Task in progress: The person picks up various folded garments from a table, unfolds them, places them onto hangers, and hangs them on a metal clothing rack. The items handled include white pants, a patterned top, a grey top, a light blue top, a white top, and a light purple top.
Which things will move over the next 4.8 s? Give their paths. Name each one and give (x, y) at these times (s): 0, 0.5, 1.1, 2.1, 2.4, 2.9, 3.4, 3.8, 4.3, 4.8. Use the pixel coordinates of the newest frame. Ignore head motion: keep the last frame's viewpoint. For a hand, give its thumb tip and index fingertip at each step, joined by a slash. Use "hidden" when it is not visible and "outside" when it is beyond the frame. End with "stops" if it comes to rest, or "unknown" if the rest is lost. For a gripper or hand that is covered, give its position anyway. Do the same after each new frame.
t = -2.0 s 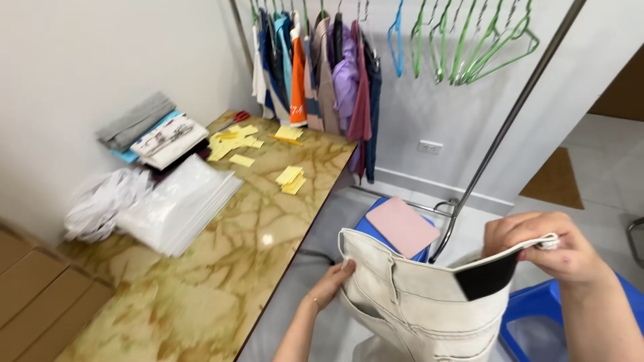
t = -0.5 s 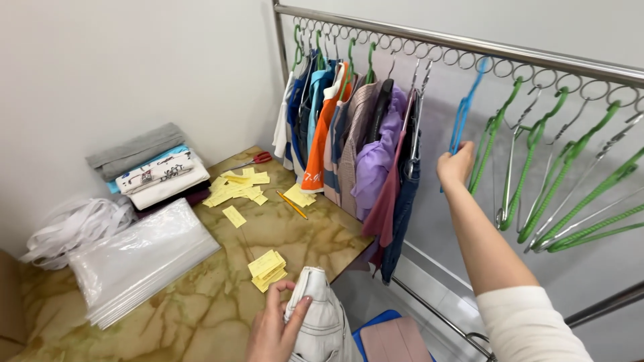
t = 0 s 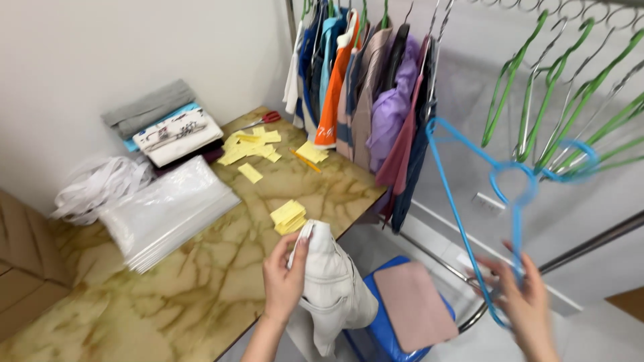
white pants: (330, 282) outside outside outside outside outside outside outside outside outside
blue plastic hanger: (498, 206) (386, 311) (345, 294) (332, 264) (306, 308) (285, 311) outside outside outside outside
left hand: (304, 243)/(307, 238) (236, 274)/(250, 265) (145, 298)/(166, 305) (105, 346)/(131, 320) outside outside outside outside outside outside
right hand: (503, 261)/(503, 245) outside/(432, 345) (404, 351)/(386, 320) (390, 297)/(373, 280) (386, 316)/(370, 302) (373, 329)/(360, 303) (263, 313)/(262, 297) (218, 355)/(223, 347) (261, 325)/(245, 324) outside

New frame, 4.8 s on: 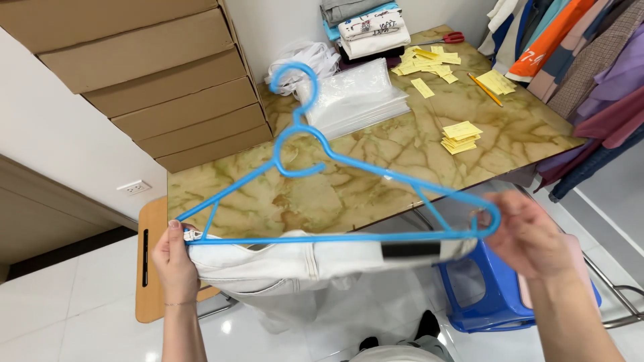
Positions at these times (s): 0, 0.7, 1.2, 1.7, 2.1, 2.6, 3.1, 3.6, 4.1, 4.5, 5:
white pants: (312, 266) (296, 270) (296, 301) (291, 292) (291, 282) (312, 274) (366, 267) (402, 252) (511, 221) (631, 209) (631, 185)
blue plastic hanger: (317, 186) (392, 204) (389, 211) (275, 220) (273, 208) (291, 193) (382, 169) (495, 191) outside outside outside
maroon top on a wire hanger: (609, 126) (609, 126) (609, 126) (609, 126) (609, 126) (609, 126) (609, 126) (609, 126) (609, 126) (609, 126) outside
left hand: (172, 222)/(195, 238) (245, 204)/(262, 224) (195, 244)/(227, 261) (113, 271)/(135, 296) (117, 263)/(132, 292) (137, 250)/(158, 273) (232, 193)/(250, 211) (314, 146)/(332, 169) (494, 33)/(505, 57) outside/(641, 55) outside
right hand: (511, 222)/(510, 216) (378, 253)/(400, 231) (325, 235)/(328, 229) (438, 216)/(409, 221) (432, 243)/(420, 218) (468, 217)/(441, 190) (564, 225)/(552, 212) (609, 287)/(576, 236) outside outside outside

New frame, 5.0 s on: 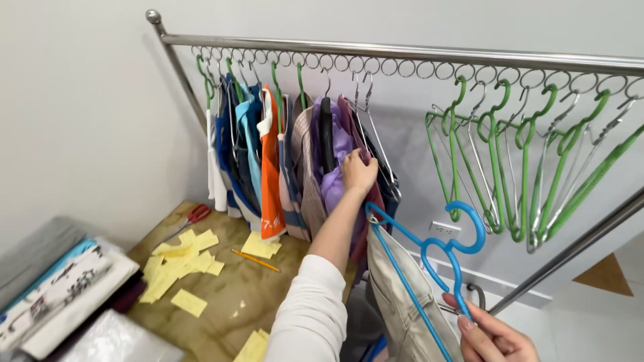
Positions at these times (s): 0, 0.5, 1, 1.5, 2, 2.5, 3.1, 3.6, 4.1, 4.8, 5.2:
white pants: (408, 297) (399, 287) (383, 280) (372, 246) (361, 206) stops
blue plastic hanger: (435, 271) (425, 256) (417, 229) (369, 163) (351, 129) (348, 137) stops
maroon top on a wire hanger: (360, 151) (353, 170) (330, 163) (323, 207) (322, 191) (369, 256) (477, 326) (429, 284) (394, 178) (393, 223) (393, 223)
left hand: (371, 158)/(361, 150) (362, 167)/(365, 157) (326, 206)/(331, 192) (327, 286)/(323, 265) (332, 262)/(332, 256) (420, 321)/(410, 279) outside (400, 218)/(401, 209) (403, 227)/(396, 214) (390, 346)/(393, 330) outside
right hand: (461, 326)/(455, 299) (441, 299)/(439, 279) (426, 259)/(425, 246) (374, 172)/(369, 166) (351, 133)/(348, 132) (383, 259)/(368, 257) outside (438, 245)/(419, 238) (397, 135)/(393, 144) (409, 289)/(404, 286) (353, 348)/(347, 348)

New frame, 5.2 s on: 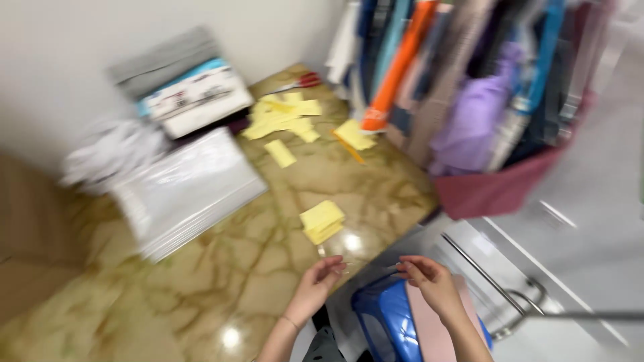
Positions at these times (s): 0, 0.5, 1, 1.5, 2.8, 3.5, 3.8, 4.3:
white patterned top: (189, 94) (189, 94) (212, 103) (208, 101) outside outside outside outside
left hand: (339, 270)/(342, 260) (210, 266)/(215, 256) (158, 182)/(161, 172) (151, 189)/(162, 183) (496, 339)/outside (501, 285)/(495, 321) (530, 289)/(524, 319) outside
right hand: (407, 263)/(400, 260) (290, 208)/(286, 206) (221, 114)/(209, 91) (220, 105)/(201, 86) outside outside outside outside

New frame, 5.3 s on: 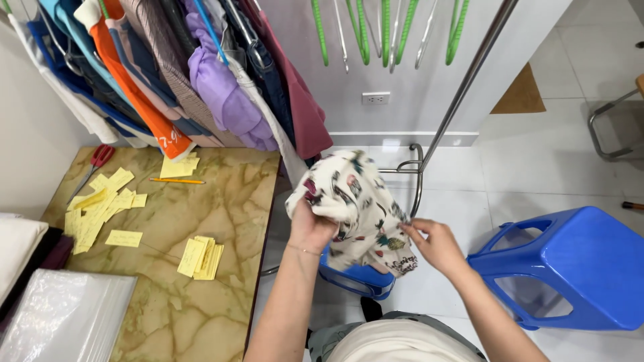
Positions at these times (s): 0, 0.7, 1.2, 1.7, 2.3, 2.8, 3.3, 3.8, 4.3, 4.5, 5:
white patterned top: (357, 211) (397, 240) (385, 227) (427, 263) (397, 225) (368, 200) (300, 184) (284, 150) (303, 178) (302, 145) (368, 231)
green plastic hanger: (320, 32) (320, 32) (320, 32) (320, 32) (320, 32) (320, 32) outside (318, 9) (386, 189) (386, 184) (420, 232)
left hand: (320, 179)/(330, 175) (370, 193)/(361, 202) (374, 232)/(333, 201) (400, 244)/(414, 211) (331, 185)/(333, 191) (293, 195)/(294, 188) (286, 133)/(292, 123) (271, 118)/(279, 109) (281, 140)/(285, 129) (338, 166)/(345, 155) (338, 196)/(330, 192)
right hand: (400, 226)/(398, 228) (386, 196)/(388, 178) (430, 216)/(421, 213) (413, 229)/(405, 225) (471, 218)/(468, 199) (443, 208)/(428, 184) (314, 38)/outside (338, 73)/(343, 52) (444, 241)/(438, 223) (419, 239)/(416, 215) (504, 267)/(479, 257)

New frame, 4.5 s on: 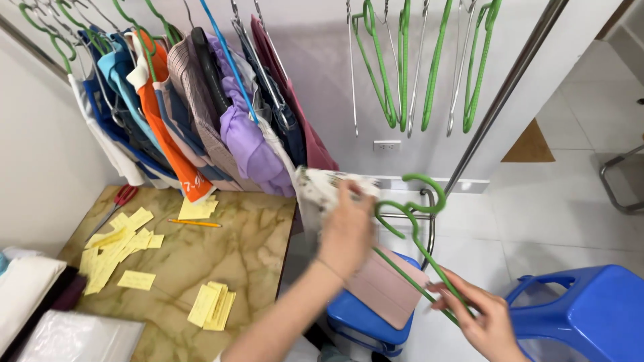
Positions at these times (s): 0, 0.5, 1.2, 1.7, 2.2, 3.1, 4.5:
white patterned top: (327, 196) (392, 286) (362, 299) (438, 293) (434, 258) (330, 165) (325, 117)
green plastic hanger: (408, 236) (465, 306) (392, 262) (473, 253) (508, 218) (290, 53) (288, 39)
left hand: (361, 218)/(368, 207) (365, 251)/(358, 247) (319, 269)/(312, 255) (337, 253)/(346, 240) (336, 219)/(320, 200) (322, 156)/(322, 152) (309, 261)/(297, 255)
right hand: (443, 295)/(439, 269) (538, 335)/(511, 324) (497, 293)/(489, 286) (519, 266)/(519, 263) (546, 265)/(548, 260) (309, 114)/(310, 97) (340, 240)/(334, 237)

